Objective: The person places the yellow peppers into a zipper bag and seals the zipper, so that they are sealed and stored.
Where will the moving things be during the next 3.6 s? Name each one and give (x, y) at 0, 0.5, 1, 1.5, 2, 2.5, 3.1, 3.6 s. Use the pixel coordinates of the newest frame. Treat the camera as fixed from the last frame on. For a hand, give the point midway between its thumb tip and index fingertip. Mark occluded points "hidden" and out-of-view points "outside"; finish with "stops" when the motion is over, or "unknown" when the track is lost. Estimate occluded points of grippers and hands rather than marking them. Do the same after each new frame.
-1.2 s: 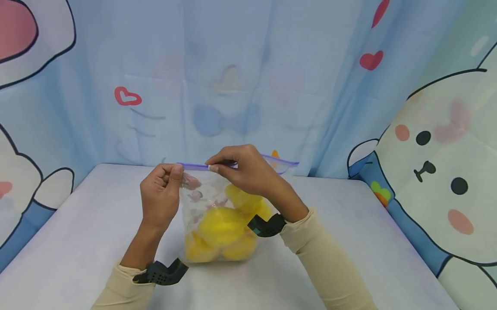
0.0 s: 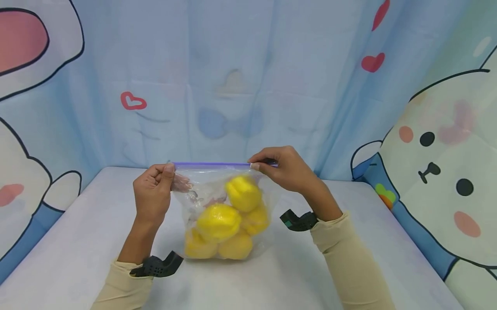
clear zipper bag of yellow peppers: (227, 212) (229, 211) (231, 210) (232, 211) (234, 210) (236, 212) (240, 218) (235, 219)
left hand: (194, 169) (192, 169) (190, 165) (223, 194) (218, 188) (229, 200) (223, 197) (218, 203)
right hand: (266, 165) (289, 165) (302, 163) (303, 158) (276, 197) (272, 200) (286, 196) (279, 198)

